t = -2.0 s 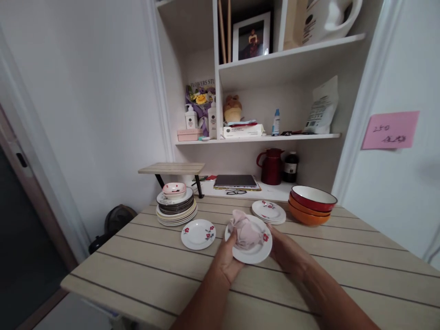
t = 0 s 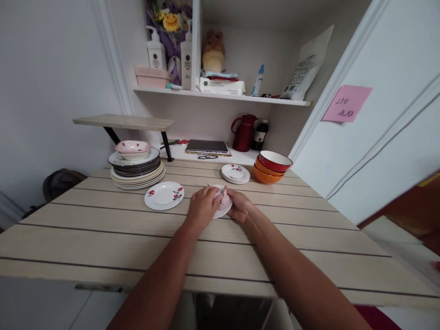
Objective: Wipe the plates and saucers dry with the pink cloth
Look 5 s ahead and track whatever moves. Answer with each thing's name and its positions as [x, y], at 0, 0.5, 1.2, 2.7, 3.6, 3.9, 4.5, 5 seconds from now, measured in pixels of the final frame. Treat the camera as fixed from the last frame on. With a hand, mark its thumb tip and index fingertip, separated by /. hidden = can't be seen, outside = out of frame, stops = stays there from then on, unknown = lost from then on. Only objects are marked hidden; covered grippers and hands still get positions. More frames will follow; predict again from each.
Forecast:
white saucer with red flowers: [215, 202] [215, 201] [215, 201] [213, 196] [210, 203] [221, 194] [212, 202] [216, 196]
pink cloth: [221, 197] [220, 197] [219, 196] [214, 194] [218, 192] [218, 193] [207, 192] [221, 195]
left hand: [221, 197]/[221, 190] [220, 197]/[220, 190] [219, 196]/[218, 190] [214, 201]/[212, 186] [208, 199]/[219, 179] [212, 200]/[219, 185] [201, 197]/[201, 180] [223, 204]/[220, 182]
right hand: [223, 188]/[218, 190] [222, 188]/[217, 190] [220, 188]/[217, 190] [224, 183]/[217, 184] [223, 186]/[219, 186] [232, 184]/[227, 183] [222, 187]/[218, 188] [229, 185]/[220, 183]

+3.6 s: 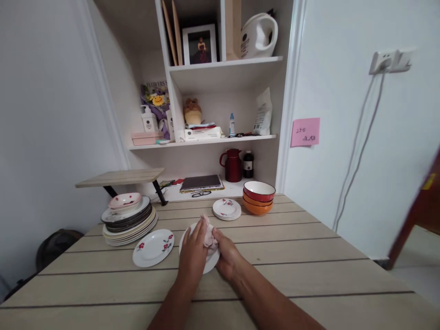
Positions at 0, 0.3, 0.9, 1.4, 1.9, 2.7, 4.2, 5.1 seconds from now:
white saucer with red flowers: [201, 249] [213, 237] [203, 248] [208, 241] [204, 250] [214, 238] [205, 255] [209, 242]
pink cloth: [208, 236] [209, 237] [198, 237] [210, 239] [205, 234] [208, 245] [202, 234] [218, 248]
left hand: [200, 246]/[208, 221] [203, 246]/[209, 227] [192, 244]/[191, 225] [214, 250]/[208, 225] [201, 243]/[206, 231] [207, 246]/[212, 236] [202, 241]/[205, 228] [215, 251]/[218, 239]
right hand: [212, 229]/[209, 228] [222, 224]/[218, 224] [212, 229]/[208, 230] [219, 225]/[211, 225] [212, 228]/[208, 227] [222, 224]/[214, 225] [210, 230]/[204, 233] [220, 225]/[210, 230]

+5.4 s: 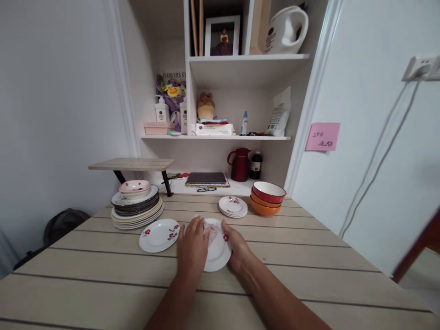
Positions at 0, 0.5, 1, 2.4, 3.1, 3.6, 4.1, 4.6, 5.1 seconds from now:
white saucer with red flowers: [213, 245] [211, 253] [215, 238] [208, 241] [208, 250] [211, 235] [218, 233] [215, 239] [209, 250]
pink cloth: [209, 231] [212, 230] [217, 238] [223, 236] [216, 231] [226, 240] [221, 238] [208, 230] [215, 233]
left hand: [205, 232]/[206, 220] [209, 236]/[213, 222] [213, 242]/[218, 227] [217, 242]/[226, 232] [208, 237]/[217, 223] [219, 243]/[228, 229] [216, 245]/[223, 230] [202, 234]/[205, 220] [207, 238]/[212, 217]
right hand: [220, 221]/[211, 226] [217, 222]/[209, 228] [224, 220]/[214, 224] [221, 219]/[212, 226] [218, 221]/[209, 225] [225, 218]/[215, 222] [230, 219]/[219, 221] [225, 220]/[215, 222] [218, 221]/[209, 224]

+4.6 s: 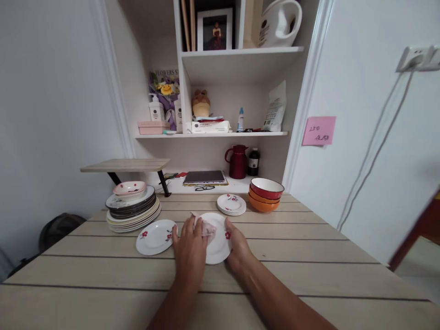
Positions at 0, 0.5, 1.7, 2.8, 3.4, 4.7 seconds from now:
white saucer with red flowers: [213, 238] [208, 250] [208, 241] [215, 231] [211, 236] [217, 237]
pink cloth: [206, 230] [213, 233] [218, 228] [227, 240] [225, 234] [214, 225]
left hand: [200, 235]/[202, 220] [205, 238]/[210, 217] [211, 237]/[220, 225] [217, 246]/[225, 232] [219, 245]/[225, 230] [204, 239]/[207, 220]

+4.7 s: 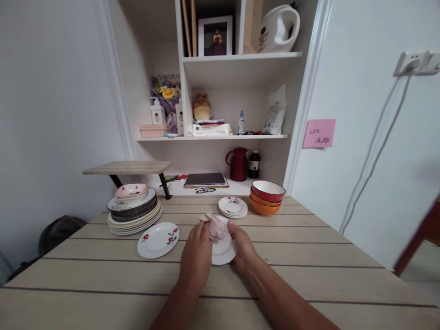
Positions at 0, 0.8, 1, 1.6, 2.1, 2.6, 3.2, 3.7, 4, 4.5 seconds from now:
white saucer with red flowers: [219, 240] [214, 247] [212, 247] [215, 245] [216, 245] [216, 245] [215, 240] [218, 235] [215, 234] [220, 232]
pink cloth: [215, 227] [207, 225] [201, 224] [207, 225] [207, 226] [208, 222] [209, 222] [220, 228] [220, 229] [214, 229]
left hand: [205, 242]/[209, 222] [201, 236]/[199, 228] [199, 235]/[195, 232] [202, 238]/[200, 230] [203, 237]/[201, 230] [200, 236]/[200, 227] [202, 234]/[204, 220] [221, 253]/[226, 233] [227, 252]/[228, 239] [214, 246]/[223, 235]

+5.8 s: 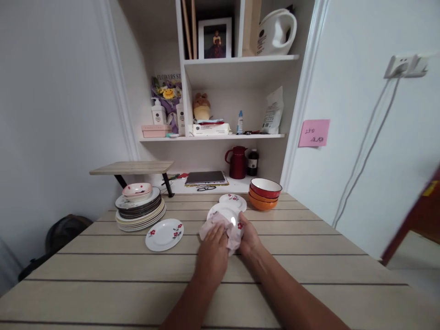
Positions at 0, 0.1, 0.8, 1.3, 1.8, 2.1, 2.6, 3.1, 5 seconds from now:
white saucer with red flowers: [225, 224] [222, 224] [219, 227] [215, 237] [218, 230] [240, 212] [240, 209] [237, 205] [229, 204]
pink cloth: [223, 231] [225, 232] [223, 231] [210, 232] [203, 227] [206, 229] [209, 229] [211, 230] hidden
left hand: [220, 248]/[229, 229] [223, 251]/[234, 231] [221, 247]/[229, 228] [202, 234]/[204, 227] [198, 231]/[200, 224] [199, 231]/[202, 228] [202, 232]/[205, 229] [204, 232]/[207, 230] unknown
right hand: [236, 213]/[223, 215] [233, 212]/[219, 217] [229, 214]/[218, 217] [218, 228]/[217, 225] [225, 227]/[224, 225] [244, 215]/[247, 217] [244, 209]/[247, 214] [242, 210]/[242, 211] [186, 225]/[186, 215]

